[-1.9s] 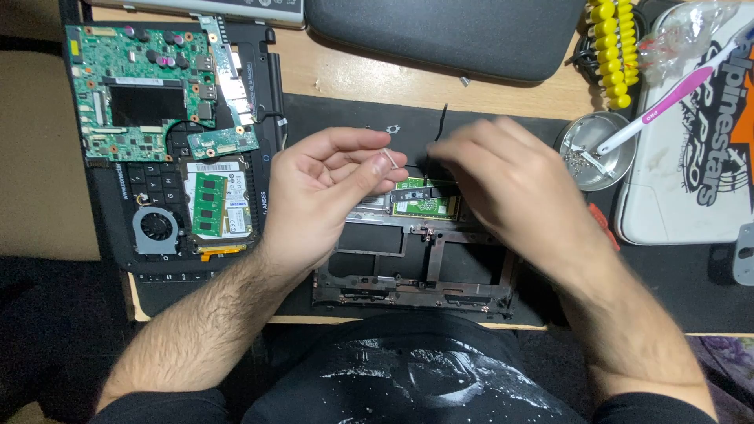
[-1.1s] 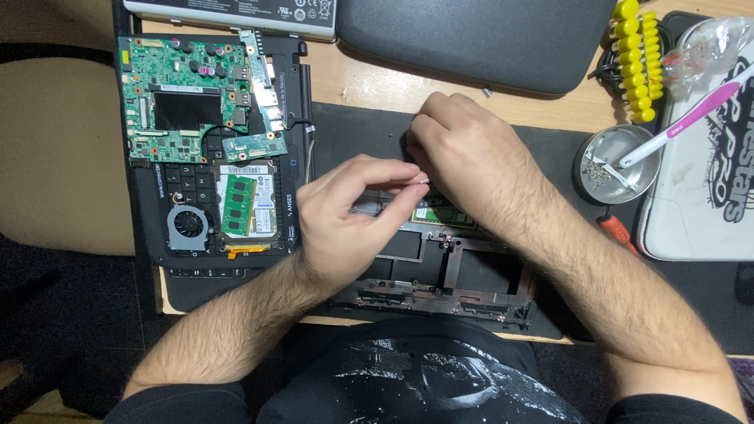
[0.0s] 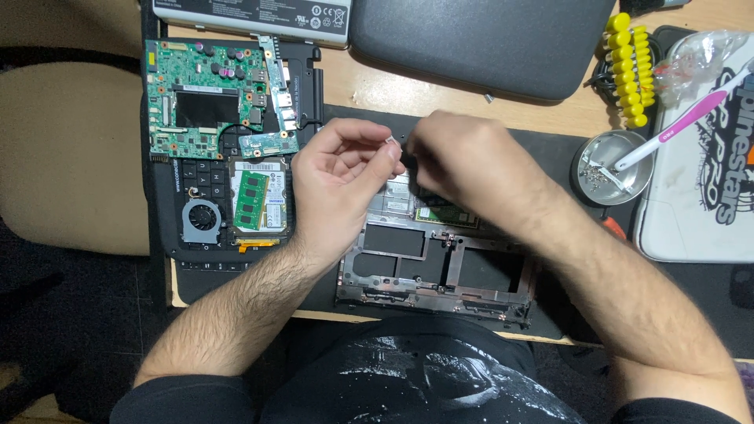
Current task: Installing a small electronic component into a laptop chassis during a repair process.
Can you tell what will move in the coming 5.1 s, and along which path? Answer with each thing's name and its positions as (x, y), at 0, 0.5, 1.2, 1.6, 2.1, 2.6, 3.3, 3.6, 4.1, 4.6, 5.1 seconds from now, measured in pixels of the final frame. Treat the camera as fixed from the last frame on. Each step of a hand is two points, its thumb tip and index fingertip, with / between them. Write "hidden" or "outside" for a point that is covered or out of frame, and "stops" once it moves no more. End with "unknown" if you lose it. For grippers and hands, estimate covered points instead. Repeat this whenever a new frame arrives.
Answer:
white plastic key hinge outer frame: (392, 144) (491, 198) (478, 201) (478, 206) (474, 197) stops
white plastic key hinge inner piece: hidden (499, 199) (484, 206) (478, 202) (474, 194) stops
left hand: (395, 150)/(385, 139) (486, 206)/(487, 191) (476, 201)/(483, 189) (473, 199)/(477, 191) (468, 197)/(478, 181) (473, 197)/(477, 187) (469, 200)/(479, 186) (470, 200)/(478, 188) (471, 202)/(479, 189) (469, 201)/(479, 190) (467, 200)/(469, 195)
right hand: (426, 166)/(421, 153) (498, 208)/(503, 186) (487, 218)/(501, 208) (491, 211)/(505, 201) (484, 199)/(487, 198) (482, 204)/(504, 200) (482, 204)/(502, 193) (480, 206)/(499, 194) (478, 205)/(497, 196) stops

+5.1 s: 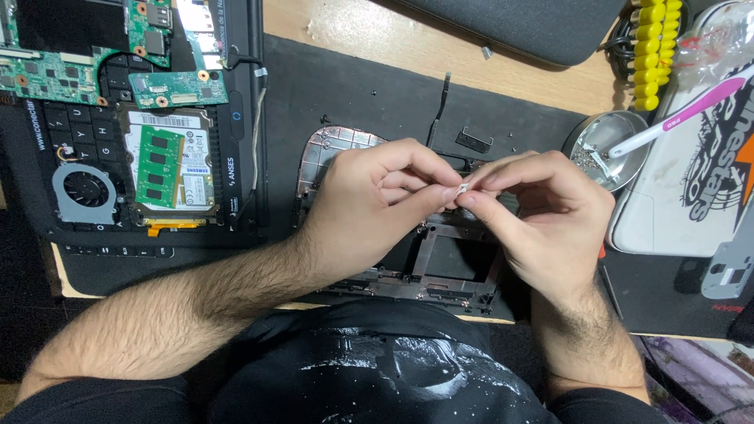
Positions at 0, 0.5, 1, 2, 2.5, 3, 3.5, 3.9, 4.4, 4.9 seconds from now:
white plastic key hinge outer frame: (461, 188) (465, 192) (462, 193) (460, 188) (460, 192) (462, 192) (465, 196) (467, 200) (459, 189) (475, 207)
white plastic key hinge inner piece: (463, 188) (466, 192) (464, 192) (461, 193) (462, 194) (464, 193) (467, 200) (469, 205) (473, 205) (477, 204)
left hand: (454, 194)/(457, 187) (464, 206)/(460, 189) (460, 200)/(460, 185) (453, 188)/(459, 170) (454, 191)/(469, 178) (459, 192)/(468, 184) (462, 207)/(481, 194) (458, 202)/(455, 179) (456, 189)/(444, 170) (471, 210)/(460, 194)
right hand: (459, 196)/(490, 193) (459, 201)/(494, 194) (463, 200)/(495, 193) (459, 200)/(485, 190) (462, 201)/(505, 192) (462, 196)/(506, 190) (469, 202)/(507, 207) (468, 210)/(510, 208) (476, 210)/(475, 201) (471, 207)/(493, 211)

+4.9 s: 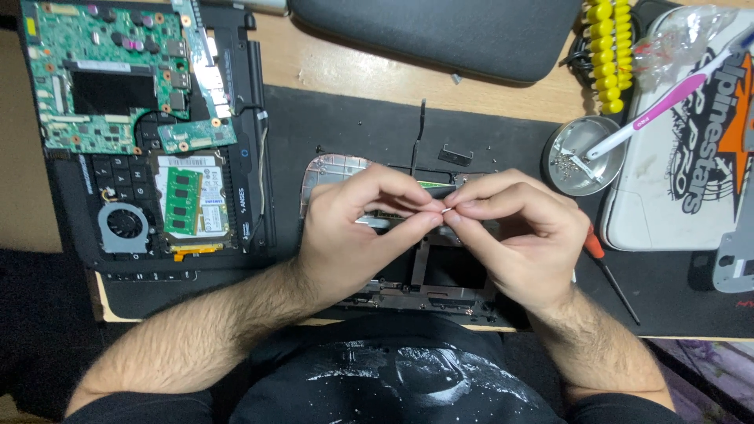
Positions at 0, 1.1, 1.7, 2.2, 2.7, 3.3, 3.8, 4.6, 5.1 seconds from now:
white plastic key hinge inner piece: (449, 210) (469, 223) (453, 209) (446, 209) (452, 215) (444, 205) (454, 208) (456, 210) (459, 200)
left hand: (441, 214)/(428, 201) (436, 237)/(448, 206) (440, 221)/(448, 200) (432, 201)/(443, 192) (430, 200)/(437, 196) (431, 203)/(432, 208) (438, 220)/(429, 194) (427, 203)/(401, 187) (438, 202)/(418, 202)
right hand: (445, 213)/(463, 215) (471, 230)/(482, 220) (457, 214)/(465, 205) (452, 214)/(455, 210) (458, 210)/(464, 215) (442, 214)/(467, 212) (448, 215)/(460, 190) (472, 214)/(485, 221) (471, 216)/(487, 224)

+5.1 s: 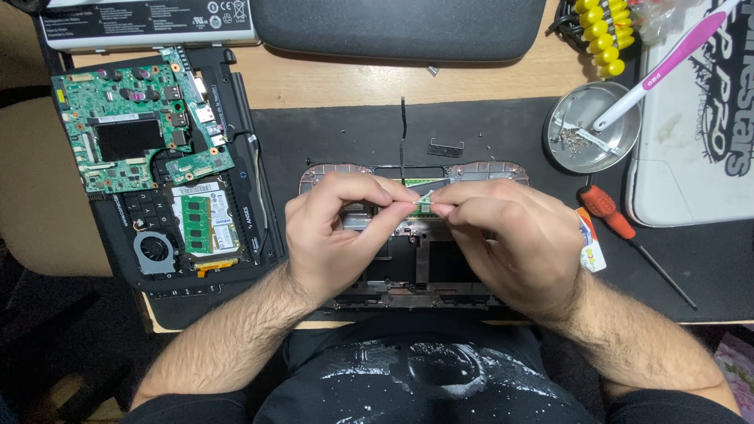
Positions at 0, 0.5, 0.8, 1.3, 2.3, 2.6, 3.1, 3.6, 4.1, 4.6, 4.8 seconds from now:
white plastic key hinge outer frame: (422, 201) (420, 202) (421, 201) (422, 203) (420, 204) (418, 210) (425, 213) (421, 211) (420, 217) (424, 213) (424, 213)
white plastic key hinge inner piece: (428, 197) (426, 196) (425, 194) (426, 195) (424, 198) (421, 209) stops
left hand: (414, 200)/(388, 203) (413, 199)/(392, 201) (415, 201)/(392, 204) (418, 204)/(402, 207) (419, 208)/(407, 211) (413, 208)/(403, 212) (421, 214)/(419, 212) (411, 209)/(409, 216) (416, 215)/(410, 220) (416, 213)/(416, 223) (415, 211)/(417, 217)
right hand: (443, 211)/(457, 219) (441, 202)/(457, 216) (438, 204)/(458, 216) (441, 210)/(446, 215) (433, 216)/(441, 215) (418, 218)/(443, 215) (423, 219)/(462, 202) (431, 219)/(462, 189) (431, 220)/(458, 188) (433, 213)/(458, 183) (439, 210)/(461, 182)

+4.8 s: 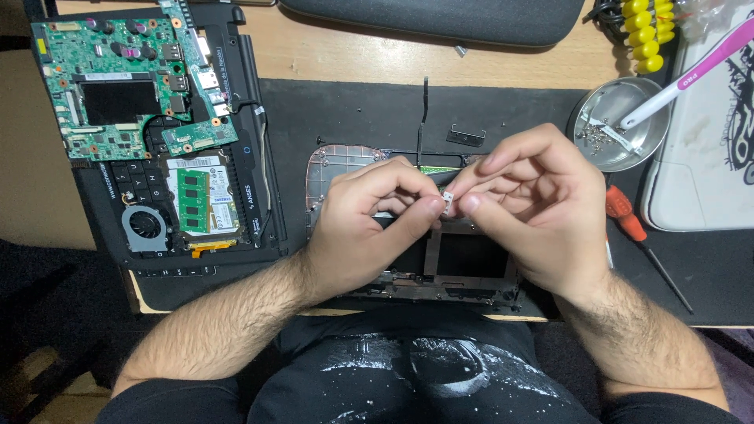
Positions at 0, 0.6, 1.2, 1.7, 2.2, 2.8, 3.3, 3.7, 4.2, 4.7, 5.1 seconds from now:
white plastic key hinge outer frame: (448, 203) (447, 200) (450, 206) (446, 209) (441, 215) (442, 218) (442, 213) (441, 213) (438, 213) (442, 211) (451, 211)
white plastic key hinge inner piece: (448, 201) (447, 200) (450, 206) (446, 209) (441, 215) (442, 218) (442, 213) (441, 213) (438, 213) (442, 211) (451, 211)
left hand: (440, 201)/(440, 207) (442, 208)/(446, 204) (445, 217)/(452, 205) (445, 222)/(441, 211) (434, 219)/(439, 217) (438, 227)/(442, 220) (431, 220)/(428, 206) (432, 217)/(438, 210) (429, 216)/(452, 214) (430, 213)/(437, 226) (439, 218)/(456, 210)
right hand: (463, 201)/(491, 172) (454, 204)/(489, 176) (456, 210)/(491, 184) (448, 216)/(474, 197) (434, 225)/(482, 205) (438, 228)/(491, 215) (445, 231)/(531, 189) (445, 228)/(528, 190) (444, 229)/(517, 196) (449, 228)/(514, 172) (460, 223)/(500, 144)

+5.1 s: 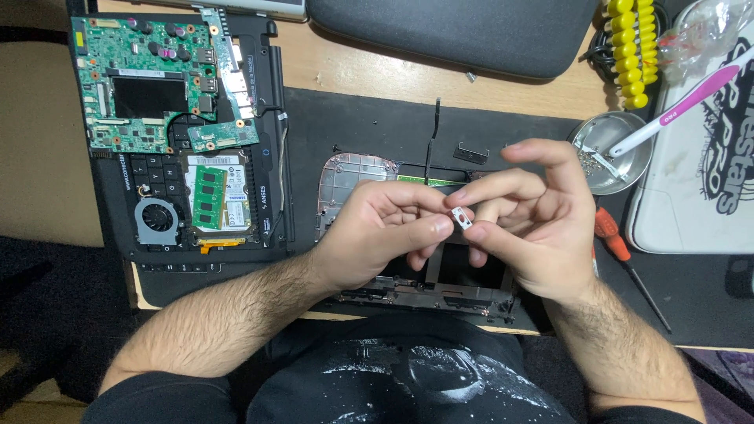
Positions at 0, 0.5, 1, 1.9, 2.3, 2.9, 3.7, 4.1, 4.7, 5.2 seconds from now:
white plastic key hinge outer frame: (461, 218) (453, 220) (462, 215) (456, 220) (456, 220) (453, 219) (454, 212) (421, 171) (436, 186) (444, 194)
white plastic key hinge inner piece: (461, 218) (453, 220) (462, 215) (456, 220) (456, 220) (453, 219) (454, 212) (421, 171) (436, 186) (444, 194)
black rectangular keycap: (471, 154) (471, 154) (471, 154) (471, 154) (471, 154) (471, 154) (471, 154) (471, 154) (469, 156) (467, 190)
left hand: (450, 223)/(465, 218) (453, 230)/(462, 223) (453, 233)/(455, 226) (446, 223)/(445, 221) (443, 222)/(447, 220) (440, 220)/(449, 214) (444, 217)/(451, 214) (419, 176)/(426, 173) (434, 192)/(437, 191) (438, 198)/(440, 198)
right hand: (469, 229)/(508, 160) (462, 234)/(506, 172) (467, 227)/(503, 156) (464, 236)/(521, 179) (462, 235)/(519, 181) (459, 233)/(515, 183) (464, 223)/(509, 174) (556, 143)/(603, 113) (475, 152)/(486, 148) (474, 205)/(495, 202)

